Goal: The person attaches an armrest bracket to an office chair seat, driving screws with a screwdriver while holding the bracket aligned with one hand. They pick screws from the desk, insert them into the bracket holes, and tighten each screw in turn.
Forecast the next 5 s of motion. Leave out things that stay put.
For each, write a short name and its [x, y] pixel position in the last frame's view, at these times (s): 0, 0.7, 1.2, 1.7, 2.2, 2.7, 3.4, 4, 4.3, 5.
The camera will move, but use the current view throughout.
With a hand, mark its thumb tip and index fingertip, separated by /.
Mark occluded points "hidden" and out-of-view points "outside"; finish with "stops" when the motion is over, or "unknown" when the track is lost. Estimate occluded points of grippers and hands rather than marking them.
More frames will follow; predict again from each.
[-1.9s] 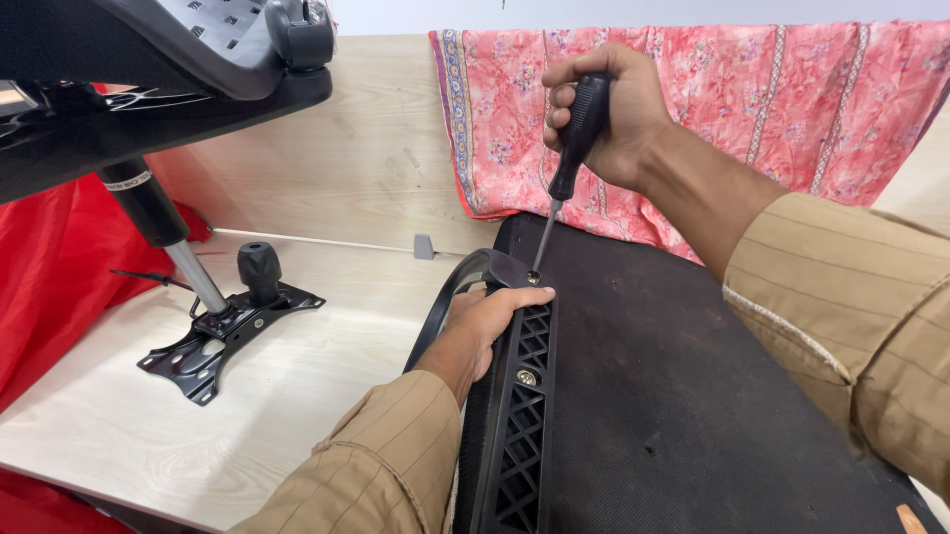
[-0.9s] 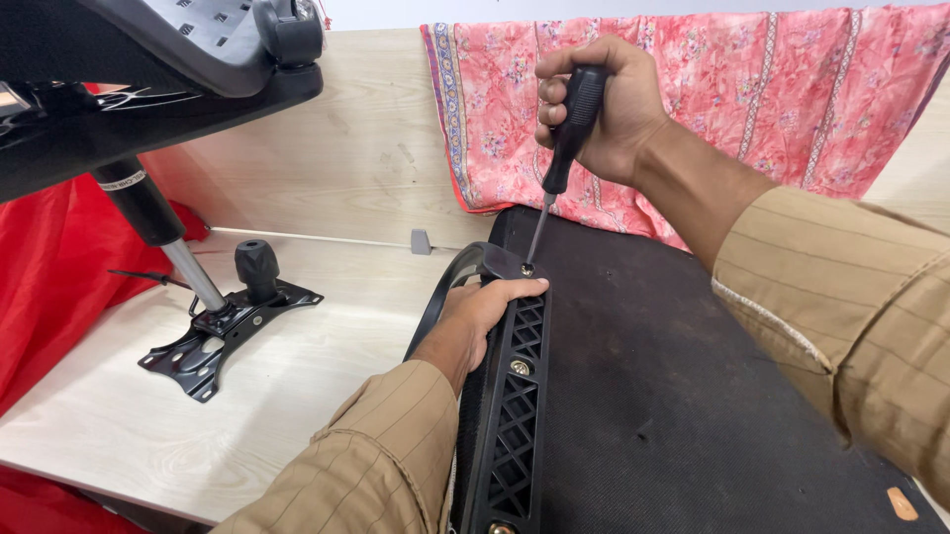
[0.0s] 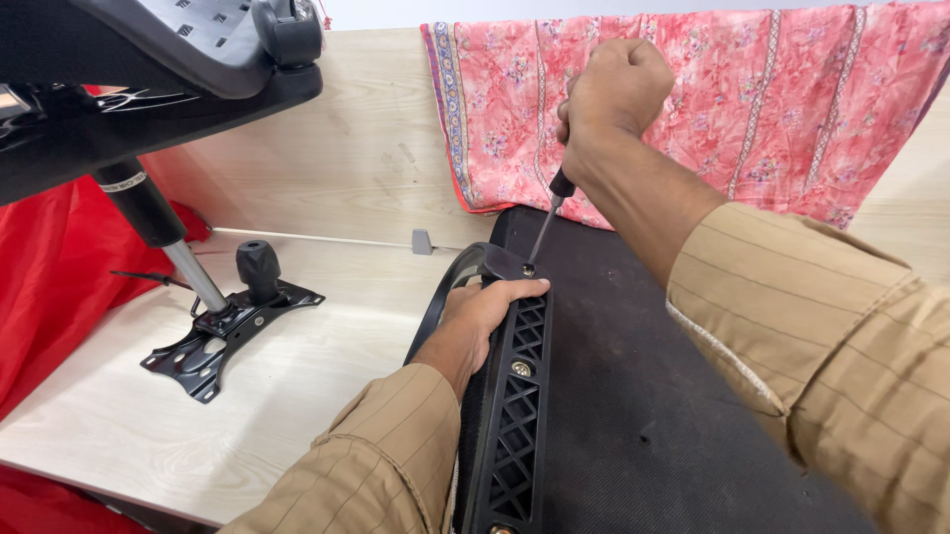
black-handled screwdriver: [566, 177] [563, 174] [559, 174] [559, 178] [541, 169] [552, 167] [559, 172] [582, 175] [578, 177] [561, 174]
left hand: [542, 285]/[524, 293] [541, 286]/[530, 292] [541, 284]/[509, 285] [542, 290]/[521, 294] [541, 288]/[514, 288] [546, 288]/[544, 300] [543, 288]/[537, 295] stops
right hand: [615, 48]/[597, 58] [572, 53]/[588, 93] [570, 65]/[569, 90] [594, 41]/[575, 81] [546, 56]/[530, 91] [558, 55]/[528, 49] [559, 60]/[546, 58] [601, 62]/[602, 72] [605, 53]/[593, 89] [572, 59]/[553, 65]

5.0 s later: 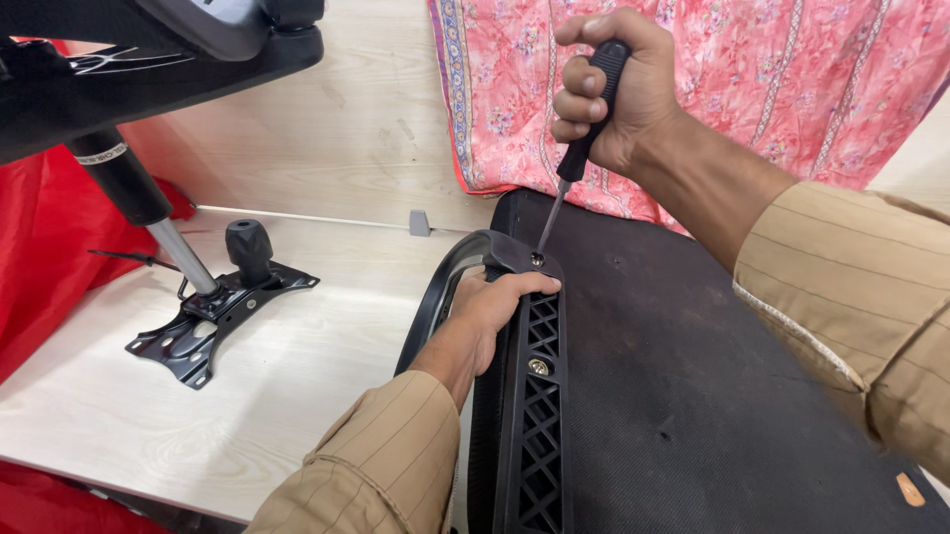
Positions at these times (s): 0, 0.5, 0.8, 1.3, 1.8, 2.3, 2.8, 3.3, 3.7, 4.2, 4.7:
black-handled screwdriver: [576, 154] [572, 162] [571, 161] [579, 157] [584, 157] [585, 167] [617, 147] [620, 233] [610, 243] [606, 238] [589, 244]
left hand: [551, 285]/[541, 285] [548, 285]/[528, 280] [546, 283]/[525, 284] [546, 293]/[514, 300] [544, 345]/[542, 350] [547, 345]/[537, 350] [532, 315]/[462, 315] [547, 393]/[537, 345] [552, 386]/[544, 349] [542, 379]/[458, 329] [551, 380]/[468, 326]
right hand: [592, 29]/[571, 36] [602, 34]/[596, 46] [635, 11]/[604, 49] [605, 36]/[573, 37] [616, 32]/[604, 44] [664, 29]/[639, 67] outside/[652, 29] [685, 52]/[653, 97] [671, 68]/[634, 115] [683, 76]/[623, 112] [654, 79]/[608, 127]

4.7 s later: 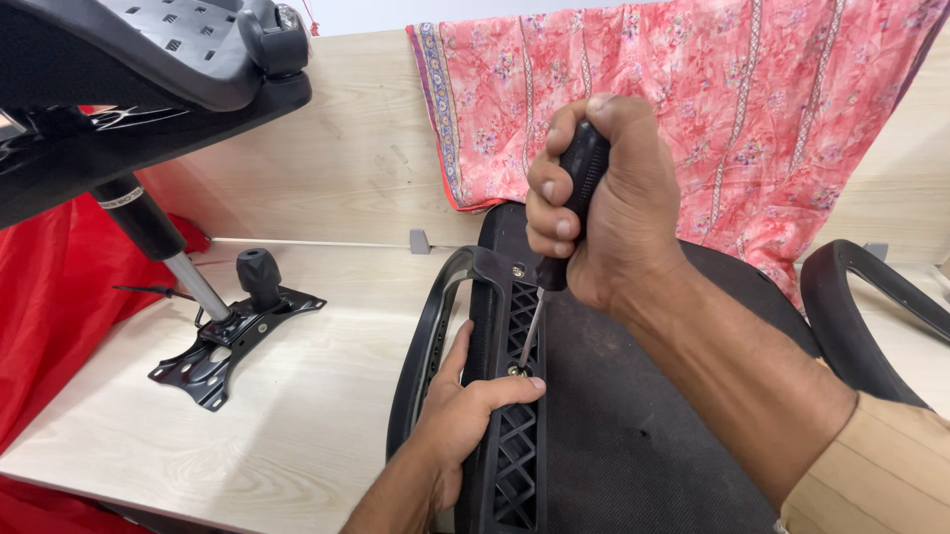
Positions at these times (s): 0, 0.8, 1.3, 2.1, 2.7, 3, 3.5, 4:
black-handled screwdriver: [558, 252] [585, 261] [564, 252] [563, 255] [541, 260] [549, 258] [556, 255] [533, 252]
right hand: [601, 98]/[565, 144] [615, 156]/[605, 148] [587, 115]/[554, 112] [598, 102]/[590, 97] [540, 117]/[518, 152] [554, 111]/[519, 123] [581, 109]/[560, 109] [519, 94]/[501, 147]

